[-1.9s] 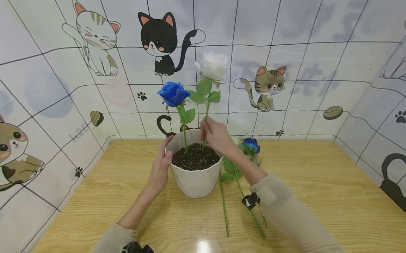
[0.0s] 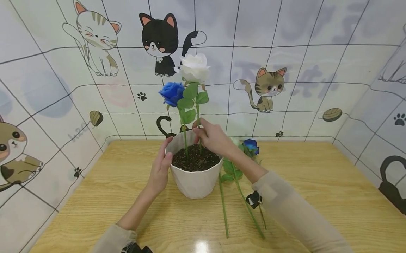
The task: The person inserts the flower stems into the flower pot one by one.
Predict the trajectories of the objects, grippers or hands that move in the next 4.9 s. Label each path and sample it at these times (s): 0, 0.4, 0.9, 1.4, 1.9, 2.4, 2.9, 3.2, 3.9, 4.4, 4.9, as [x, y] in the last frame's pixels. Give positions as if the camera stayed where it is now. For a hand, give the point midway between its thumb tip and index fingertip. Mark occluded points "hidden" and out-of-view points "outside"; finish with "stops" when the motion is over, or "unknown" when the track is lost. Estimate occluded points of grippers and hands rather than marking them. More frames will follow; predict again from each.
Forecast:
right hand: [196, 129] [197, 126] [198, 125] [203, 127] [214, 125] [225, 131] [240, 139] [247, 144] [257, 159] [261, 169] [261, 179]

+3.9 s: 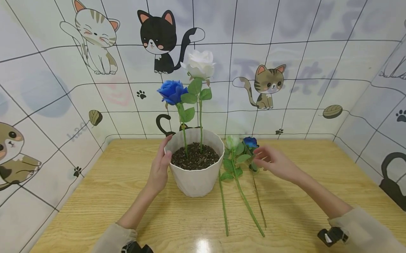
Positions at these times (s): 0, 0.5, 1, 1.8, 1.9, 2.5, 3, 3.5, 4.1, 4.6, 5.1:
dark blue rose: [253, 171] [253, 171] [253, 171] [253, 171] [253, 172] [254, 170] [260, 157] [266, 137] [273, 115] [280, 96] [281, 82]
right hand: [257, 157] [261, 167] [261, 177] [254, 183] [253, 183] [256, 179] [260, 167] [265, 149] [266, 130] [269, 112] [267, 100]

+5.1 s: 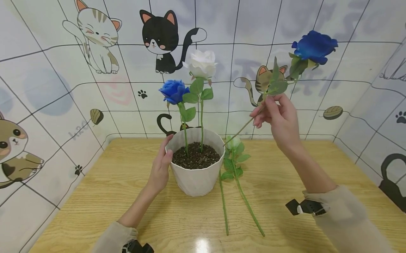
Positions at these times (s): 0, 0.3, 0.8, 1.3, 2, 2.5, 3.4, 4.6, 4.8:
dark blue rose: [283, 83] [273, 85] [255, 91] [239, 99] [225, 105] [220, 109] [216, 114] [212, 116] [211, 116]
right hand: [268, 101] [259, 100] [244, 107] [230, 113] [221, 120] [219, 125] [216, 132] [211, 135] [210, 136]

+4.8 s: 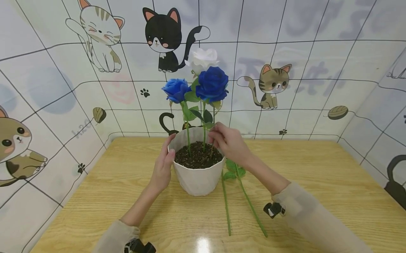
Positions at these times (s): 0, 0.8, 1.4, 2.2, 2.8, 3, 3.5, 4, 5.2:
right hand: [213, 135] [211, 137] [211, 136] [208, 139] [215, 144] [216, 144] [215, 138] [209, 140] [208, 139]

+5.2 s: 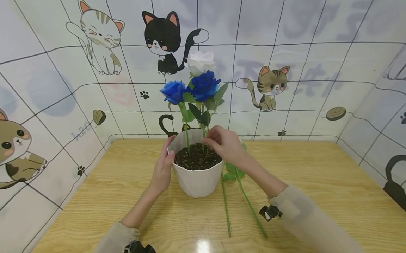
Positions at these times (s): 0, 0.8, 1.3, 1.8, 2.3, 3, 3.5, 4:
right hand: [207, 141] [212, 141] [210, 140] [210, 137] [211, 136] [218, 134] [230, 133] [242, 140]

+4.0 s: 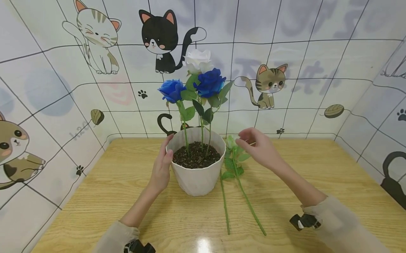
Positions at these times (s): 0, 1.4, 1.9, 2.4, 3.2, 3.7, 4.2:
pale green rose: [237, 176] [237, 176] [237, 176] [237, 175] [243, 171] [248, 155] [256, 131]
right hand: [241, 138] [246, 166] [244, 173] [239, 177] [243, 170] [249, 156] [256, 141]

